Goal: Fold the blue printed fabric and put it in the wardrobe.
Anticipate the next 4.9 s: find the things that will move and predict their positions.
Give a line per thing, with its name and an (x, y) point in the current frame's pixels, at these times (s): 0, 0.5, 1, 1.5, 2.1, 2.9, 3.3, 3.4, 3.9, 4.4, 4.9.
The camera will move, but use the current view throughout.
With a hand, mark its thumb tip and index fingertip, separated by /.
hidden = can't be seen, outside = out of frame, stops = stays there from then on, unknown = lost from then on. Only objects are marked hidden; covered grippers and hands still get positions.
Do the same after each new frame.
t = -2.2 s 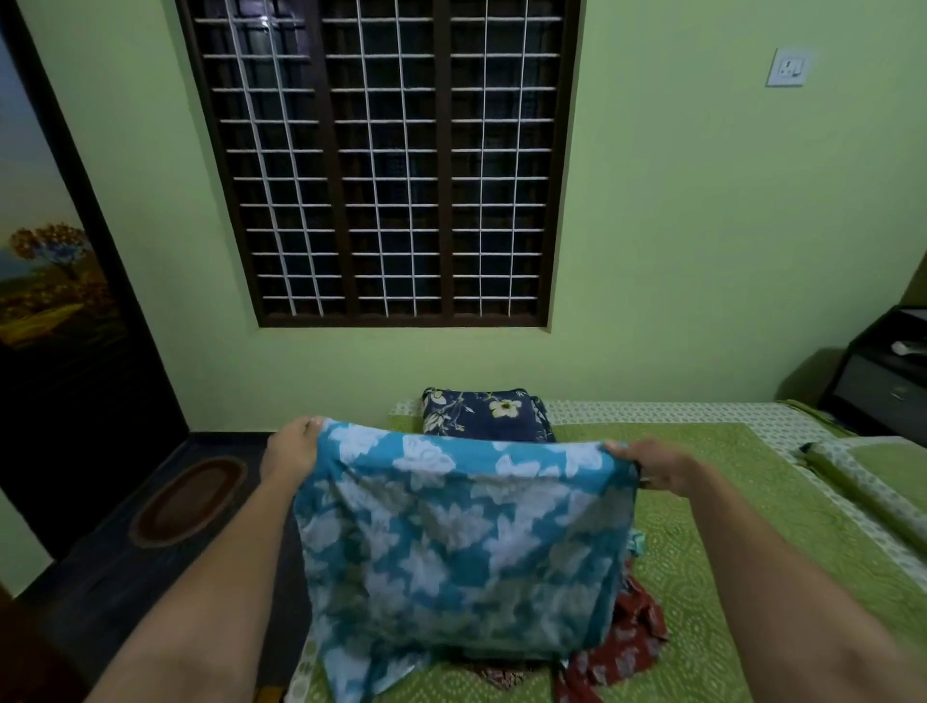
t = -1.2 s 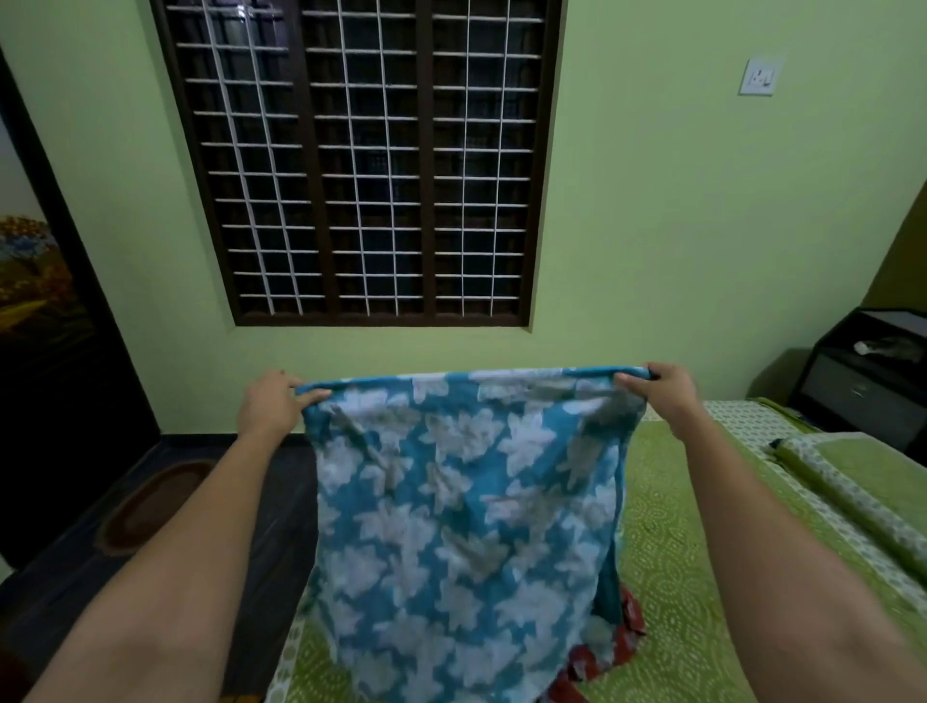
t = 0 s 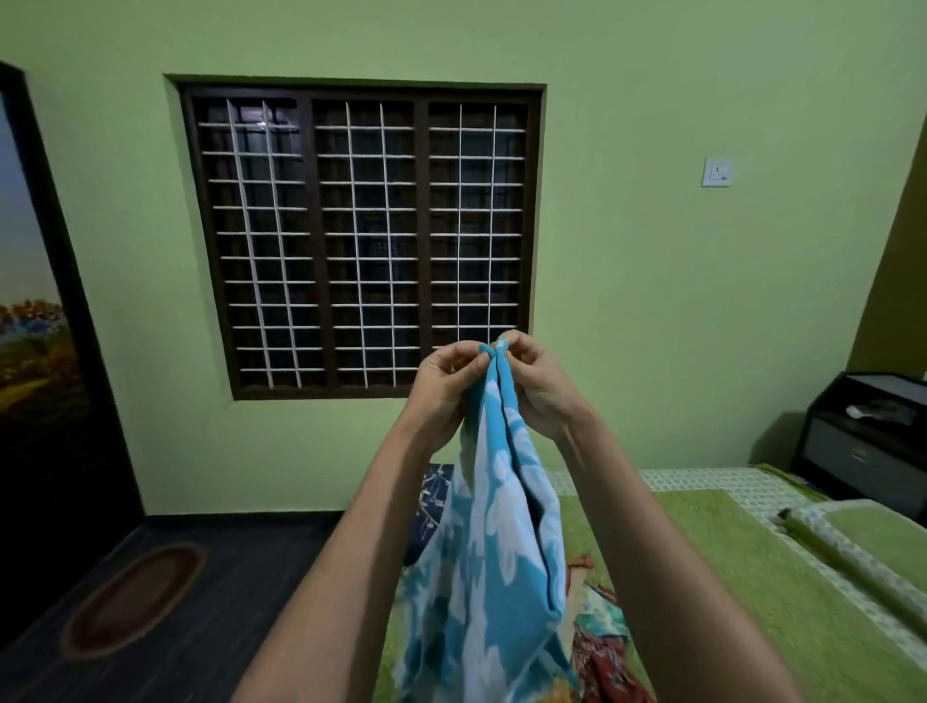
blue garment with white flowers: (490, 544) (491, 547) (481, 529) (623, 681) outside (916, 571) (883, 574) (873, 632) outside outside outside
left hand: (502, 363)/(499, 354) (484, 358)/(489, 358) (470, 365)/(475, 368) (579, 480)/(586, 473) (912, 582)/(901, 574) (842, 450)/(840, 454) (841, 631)/(846, 621) (846, 697)/(856, 693) outside outside outside
right hand: (493, 350)/(495, 349) (517, 385)/(515, 372) (590, 498)/(533, 483) (792, 580)/(816, 590) outside outside outside outside outside outside outside

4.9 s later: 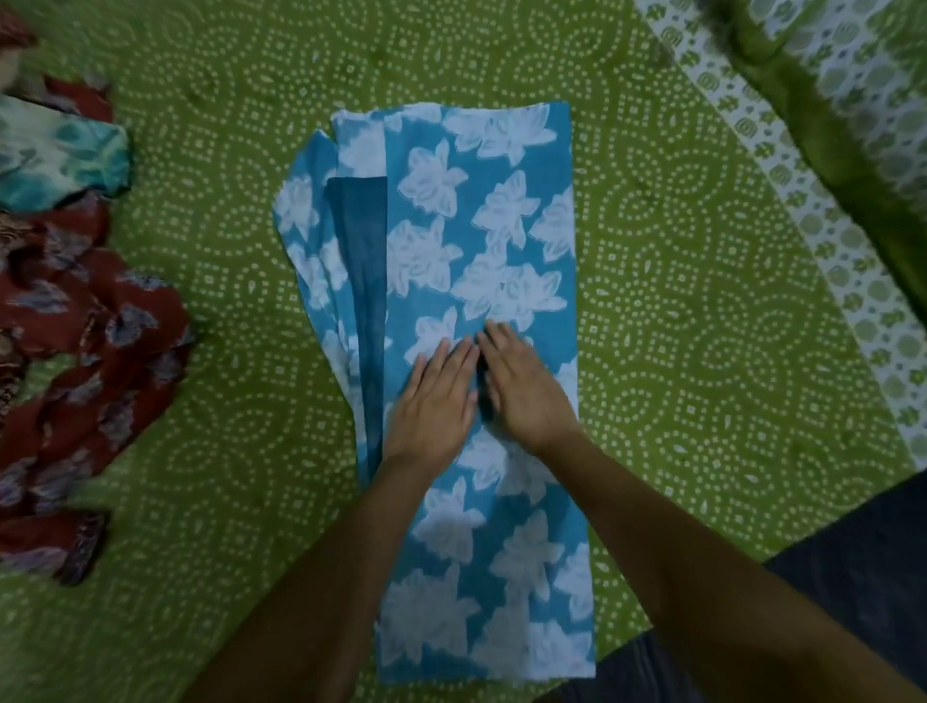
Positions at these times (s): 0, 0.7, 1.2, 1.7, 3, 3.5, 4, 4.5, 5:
blue garment with white flowers: (475, 377) (478, 363) (467, 383) (465, 388) (418, 387) (404, 398) (398, 402) (405, 400) (398, 394)
left hand: (467, 384)/(461, 348) (466, 351)/(451, 306) (332, 323)/(321, 343) (224, 286)/(218, 294) (142, 353)/(153, 318) (139, 332)/(104, 336) (159, 354)/(130, 337) (141, 481)/(147, 453) (107, 414)/(147, 439)
right hand: (493, 372)/(493, 335) (489, 354)/(503, 309) (488, 360)/(494, 371) (484, 394)/(490, 394) (231, 408)/(252, 366) (266, 305)/(257, 338) (219, 307)/(237, 318) (201, 438)/(204, 425) (195, 449)/(189, 429)

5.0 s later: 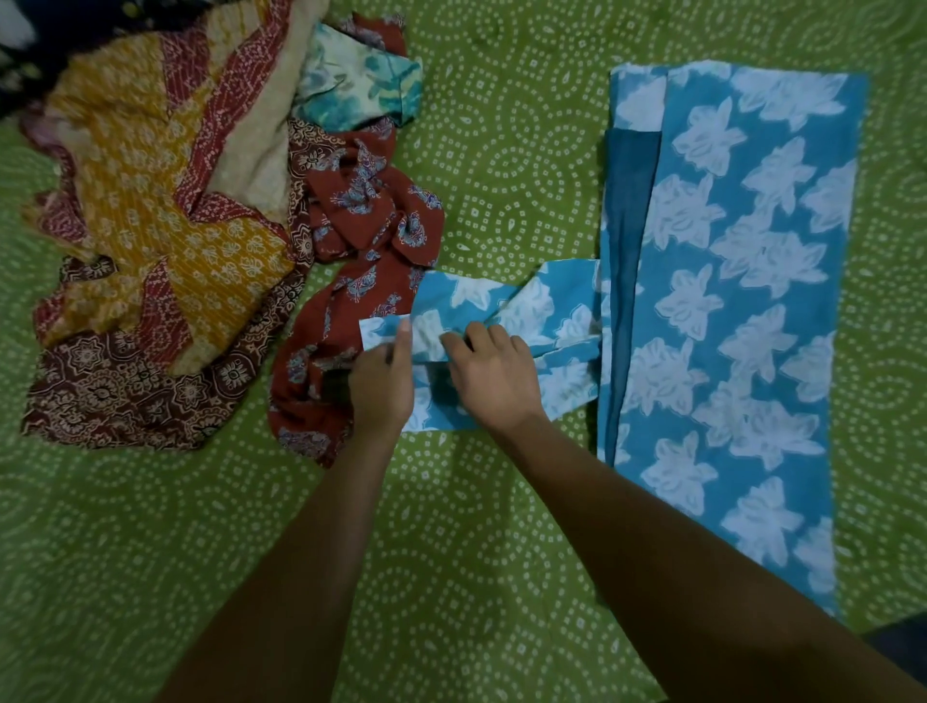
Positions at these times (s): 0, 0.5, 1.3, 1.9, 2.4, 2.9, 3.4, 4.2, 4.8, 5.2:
blue garment with white flowers: (702, 333) (706, 338) (710, 338) (708, 335) (767, 344) (730, 343) (725, 332) (711, 291) (710, 327) (703, 341)
left hand: (409, 316)/(419, 349) (404, 343)/(400, 361) (394, 359)/(379, 358) (386, 351)/(363, 371) (701, 387)/(688, 344) (659, 388)/(626, 333) (682, 411)/(650, 351) (595, 384)/(589, 378) (607, 421)/(597, 460) (584, 417)/(639, 392)
right hand: (463, 364)/(460, 345) (576, 384)/(573, 357) (532, 418)/(527, 399) (606, 331)/(616, 346) (758, 307)/(677, 325) (773, 372)/(777, 369) (790, 402)/(821, 382) (815, 383)/(814, 396) (807, 466)/(794, 504) (821, 440)/(778, 396)

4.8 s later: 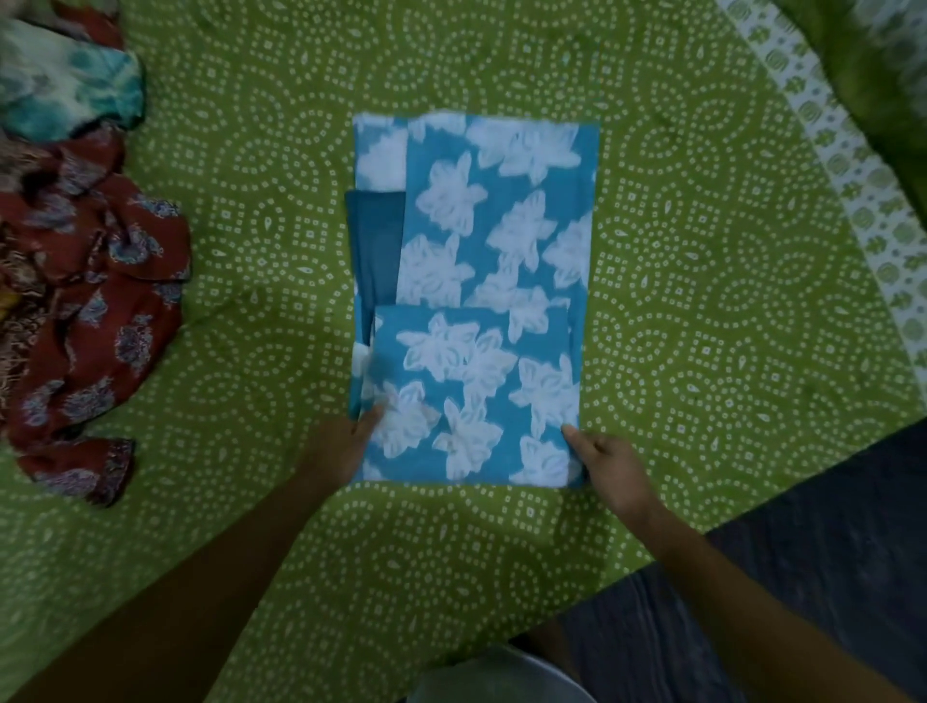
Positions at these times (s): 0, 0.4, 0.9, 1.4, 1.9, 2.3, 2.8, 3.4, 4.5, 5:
blue garment with white flowers: (472, 304) (468, 320) (475, 273) (477, 287) (474, 283) (472, 284) (582, 230) hidden hidden hidden
left hand: (384, 412)/(382, 451) (362, 411)/(411, 378) (390, 305)/(398, 293) (371, 324)/(356, 323) (456, 213)/(436, 173) (417, 358)/(376, 319) (150, 323)/(241, 343) unknown
right hand: (563, 428)/(560, 465) (585, 400)/(538, 364) (539, 325)/(531, 301) (569, 327)/(587, 322) (490, 216)/(522, 174) (555, 307)/(594, 286) (626, 115)/(643, 58) unknown

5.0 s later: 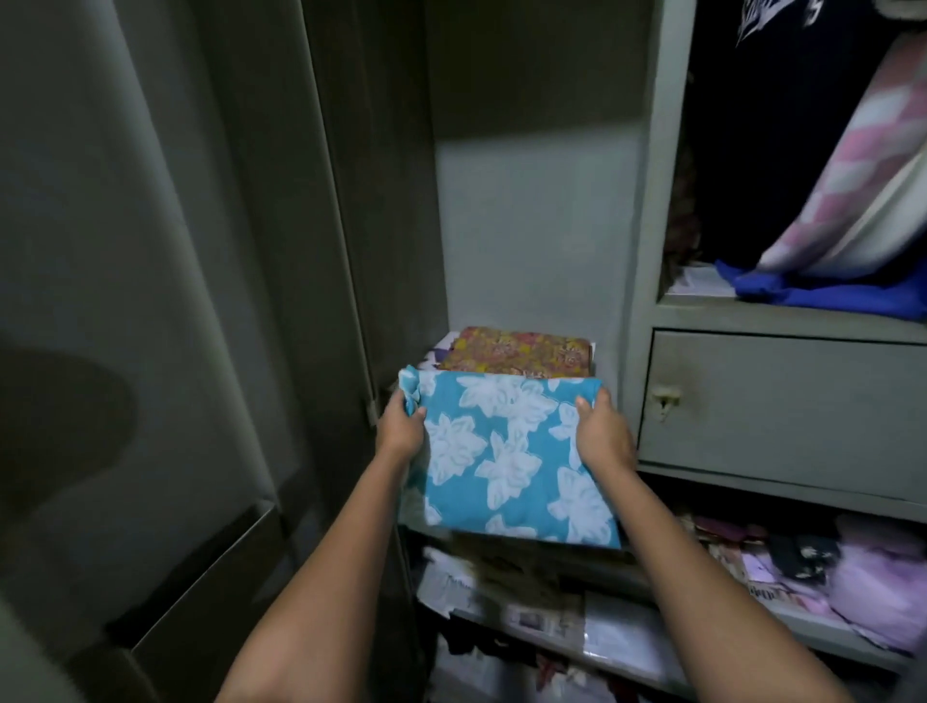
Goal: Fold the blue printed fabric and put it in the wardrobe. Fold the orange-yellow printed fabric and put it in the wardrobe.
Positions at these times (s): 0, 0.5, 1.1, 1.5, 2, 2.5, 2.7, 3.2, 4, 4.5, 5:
blue garment with white flowers: (510, 454) (504, 315) (502, 335) (498, 331) (469, 339) (326, 411) (326, 411) (326, 411) hidden hidden hidden
left hand: (420, 400)/(410, 383) (456, 298)/(447, 289) (516, 336)/(509, 323) (500, 320)/(475, 316) (467, 305)/(474, 325) (466, 333)/(496, 359) (558, 358)/(586, 388) unknown
right hand: (583, 389)/(597, 380) (579, 287)/(594, 283) (526, 337)/(544, 328) (554, 333)/(594, 342) (553, 323)/(554, 351) (645, 377)/(662, 394) (782, 438)/(810, 458) unknown

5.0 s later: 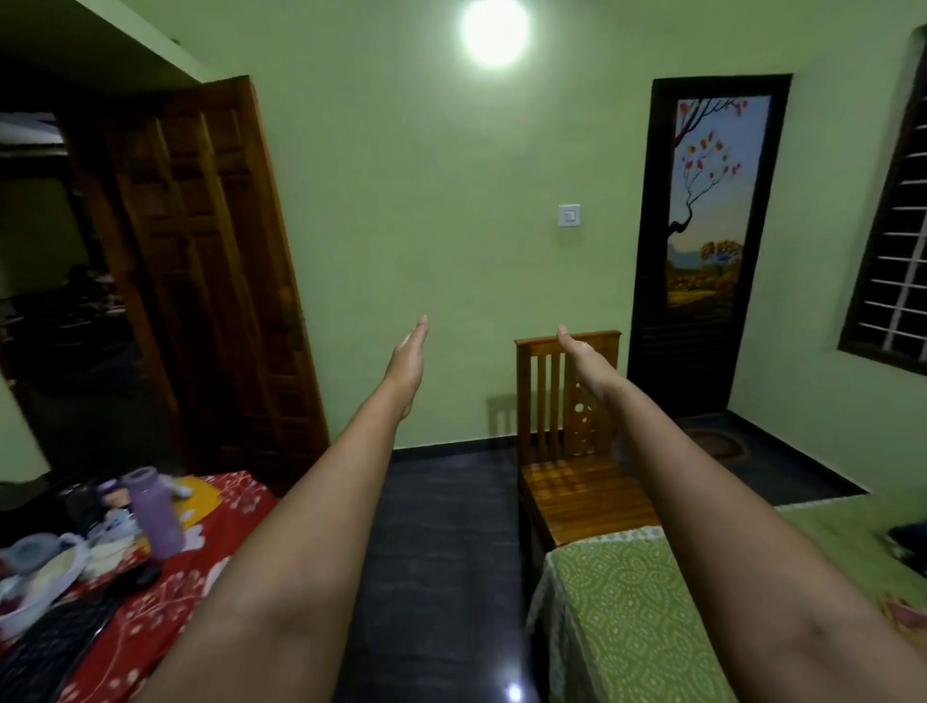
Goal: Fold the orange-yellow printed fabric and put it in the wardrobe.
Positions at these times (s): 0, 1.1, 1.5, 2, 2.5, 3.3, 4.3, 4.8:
orange-yellow printed garment with red bands: (908, 616) (908, 616) (908, 616) (908, 616) outside (808, 640) (798, 647) (776, 577)
left hand: (428, 317)/(425, 323) (799, 240)/(813, 248) (846, 278)/(862, 288) (883, 438)/(881, 447) (857, 629)/(876, 621) (737, 590)/(726, 583) (734, 600)/(719, 592) (749, 529)/(758, 518)
right hand: (558, 324)/(567, 338) outside outside outside outside (787, 692)/outside (804, 675)/(798, 696) (814, 584)/(822, 611)

